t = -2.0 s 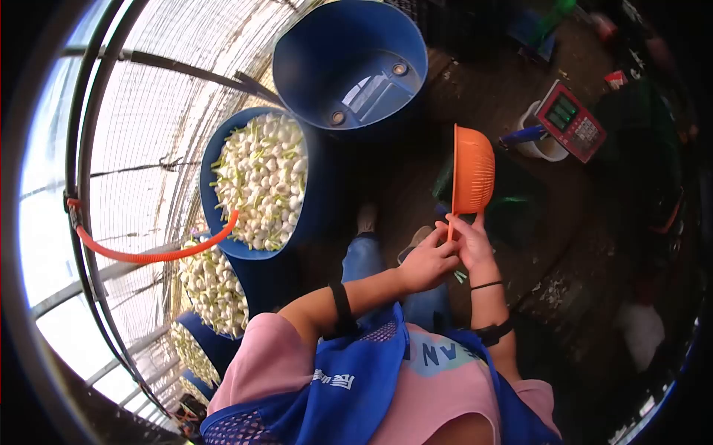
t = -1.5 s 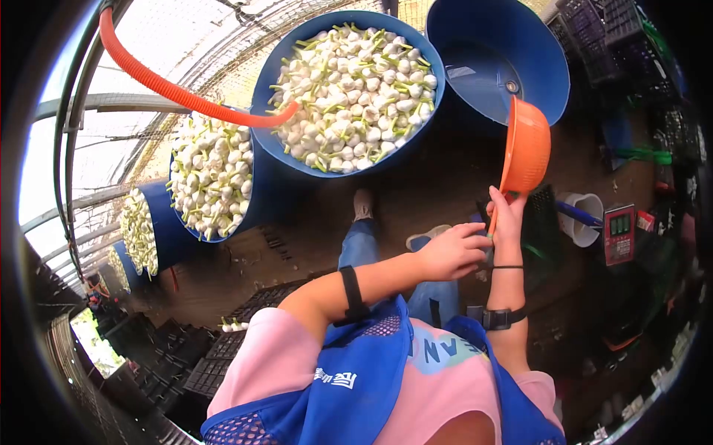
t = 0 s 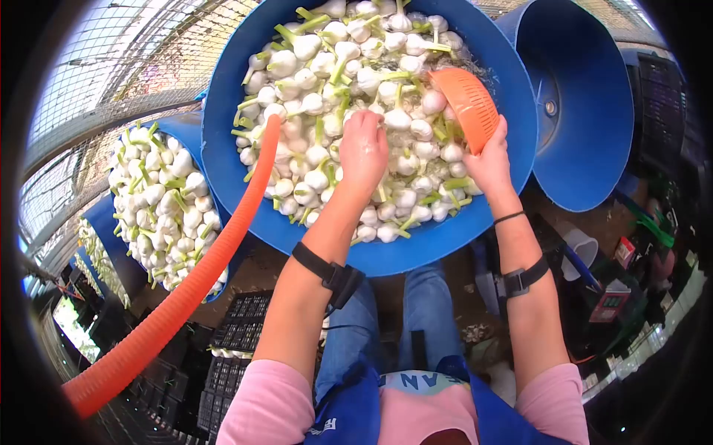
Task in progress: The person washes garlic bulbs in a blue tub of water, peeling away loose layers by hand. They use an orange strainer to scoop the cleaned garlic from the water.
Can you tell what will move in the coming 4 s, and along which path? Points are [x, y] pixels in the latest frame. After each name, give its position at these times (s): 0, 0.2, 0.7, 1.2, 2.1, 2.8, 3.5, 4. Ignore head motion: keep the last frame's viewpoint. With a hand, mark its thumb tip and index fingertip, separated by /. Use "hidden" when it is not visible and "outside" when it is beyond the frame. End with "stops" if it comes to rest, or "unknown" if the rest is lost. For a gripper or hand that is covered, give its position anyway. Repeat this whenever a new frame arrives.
orange plastic strainer: [468, 106] [474, 130] [463, 47] [413, 90] [408, 39] [457, 161] [404, 139] [351, 32]
left hand: [381, 128]/[382, 121] [395, 73]/[389, 62] [356, 93]/[358, 86] [316, 152]/[315, 141] [268, 105]/[281, 111] [364, 190]/[341, 170] [304, 187]/[294, 173] [316, 120]/[308, 109]
right hand: [471, 152]/[505, 116] [480, 178]/[513, 139] [470, 94]/[501, 54] [444, 132]/[457, 83] [414, 61]/[424, 30] [482, 202]/[508, 153] [434, 176]/[445, 123] [373, 44]/[373, 0]

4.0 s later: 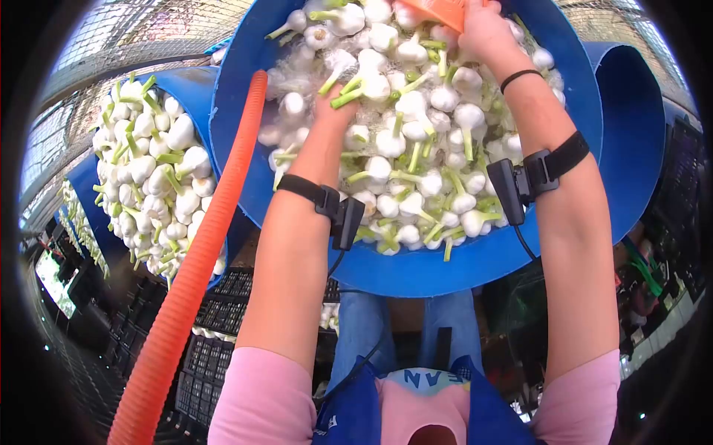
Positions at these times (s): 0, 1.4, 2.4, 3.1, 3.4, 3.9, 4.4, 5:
orange plastic strainer: [437, 11] [522, 154] [478, 189] hidden hidden hidden hidden hidden
garlic bulb with green stem: hidden hidden [349, 230] [262, 379] [330, 402] [391, 417] [388, 411] [349, 397]
left hand: [357, 102]/[348, 86] [315, 203]/[291, 157] [357, 238]/[342, 223] [257, 400]/[258, 393] [329, 421]/[330, 417] [389, 427]/[391, 424] [388, 422]/[389, 414] [381, 395]/[385, 389]
right hand: [460, 34]/outside [536, 222]/[590, 167] [487, 241]/[516, 210] [393, 312]/[347, 283] [351, 320]/[302, 300] [311, 313]/[278, 293] [314, 337]/[286, 332] [399, 390]/[388, 364]

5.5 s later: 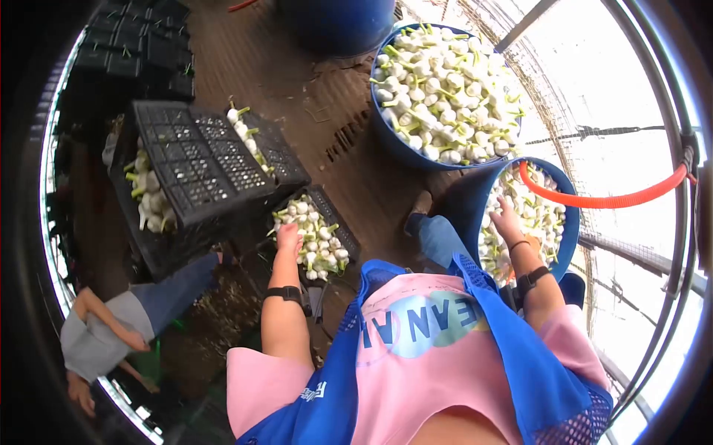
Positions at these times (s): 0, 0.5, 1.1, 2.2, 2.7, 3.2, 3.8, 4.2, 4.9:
left hand: [296, 225]/[296, 224] [448, 60]/[438, 41] [448, 52]/[443, 40] [442, 76]/[435, 61] [426, 79]/[418, 80] [417, 94]/[414, 90] [419, 84]/[415, 78] [407, 70]/[405, 54] [405, 83]/[394, 74]
right hand: [489, 213]/[499, 198] [461, 70]/[477, 59] [464, 66]/[473, 59] [442, 95]/[452, 87] [442, 95]/[443, 92] [442, 97]/[444, 94] [433, 89]/[439, 81] [414, 66]/[418, 53] [405, 80]/[408, 73]

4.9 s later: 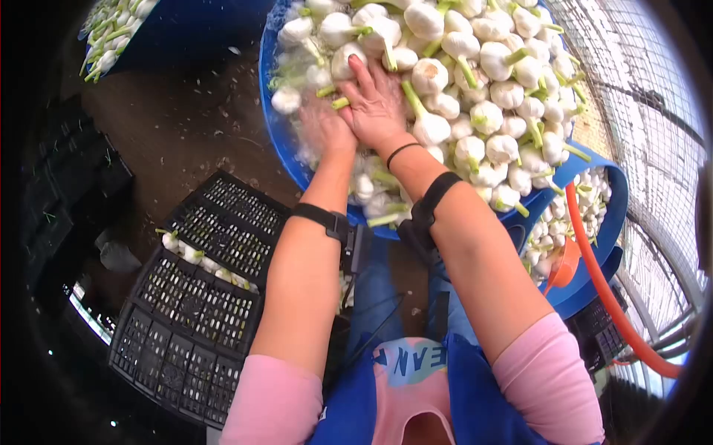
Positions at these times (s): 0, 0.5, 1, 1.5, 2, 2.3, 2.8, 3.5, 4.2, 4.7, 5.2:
garlic bulb with green stem: hidden hidden hidden hidden hidden [474, 160] [440, 193] [236, 181] hidden hidden hidden
left hand: [347, 100]/[319, 87] [367, 123]/[340, 111] [452, 134]/[436, 107] [426, 146]/[414, 138] [474, 164]/[474, 143] [469, 162]/[469, 142] [426, 205]/[429, 188] [214, 172]/[209, 171] [291, 166]/[283, 145] [481, 148]/[485, 114] [482, 129]/[478, 98]
right hand: [344, 111]/[344, 90] [379, 125]/[381, 112] [464, 150]/[475, 120] [441, 158]/[454, 130] [452, 139]/[469, 121] [469, 167]/[490, 123] [470, 184]/[448, 165] [413, 251]/[408, 219] [494, 230]/[499, 209] [535, 152]/[551, 133] [500, 127]/[537, 109]

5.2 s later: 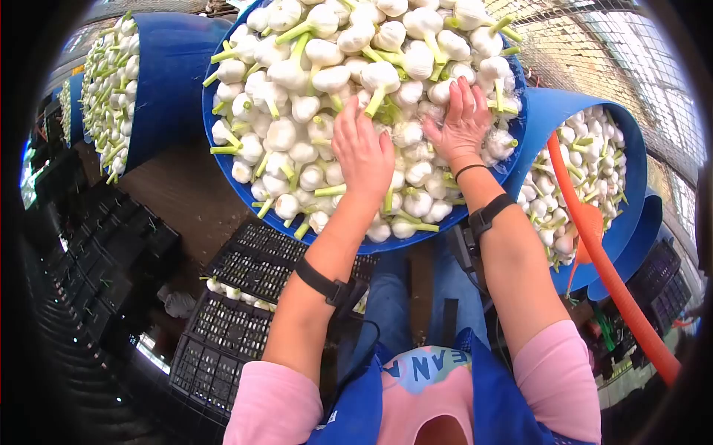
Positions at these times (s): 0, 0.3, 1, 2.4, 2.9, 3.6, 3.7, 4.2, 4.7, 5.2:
garlic bulb with green stem: hidden hidden [388, 35] [398, 59] [401, 70] [387, 188] [380, 198] [308, 247] [237, 294] [268, 183]
left hand: [388, 136]/[367, 109] [397, 143]/[385, 124] [388, 130]/[380, 118] [386, 79]/[382, 58] [399, 97]/[380, 59] [360, 210]/[355, 198] [354, 220]/[351, 210] [271, 243]/[274, 234] [231, 300]/[226, 298] [157, 271]/[158, 270]
right hand: [426, 119]/[449, 84] [428, 130]/[448, 99] [429, 111]/[448, 88] [416, 103]/[419, 61] [400, 87]/[394, 48] [388, 209]/[385, 166] [374, 227]/[381, 174] [320, 266]/[312, 243] [249, 304]/[232, 291] [269, 194]/[263, 166]

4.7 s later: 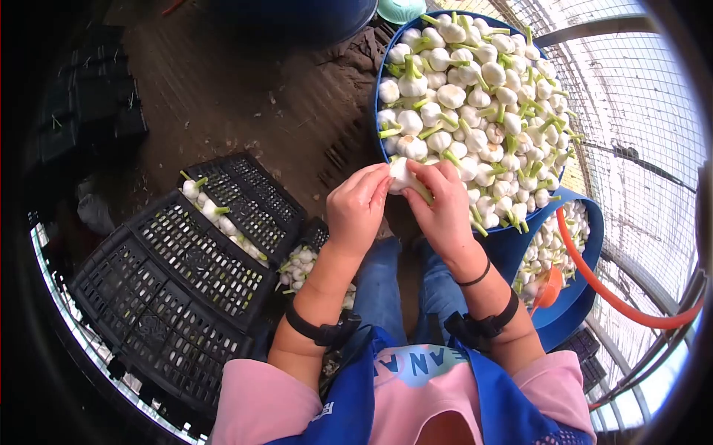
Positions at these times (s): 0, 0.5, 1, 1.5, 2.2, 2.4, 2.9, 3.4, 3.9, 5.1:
garlic bulb with green stem: [402, 175] [476, 118] hidden hidden hidden hidden hidden hidden hidden hidden
left hand: [388, 177]/[386, 171] [220, 91]/[219, 94] outside outside outside outside outside outside outside outside
right hand: [409, 194]/[412, 166] [469, 124]/[480, 106] outside outside outside unknown

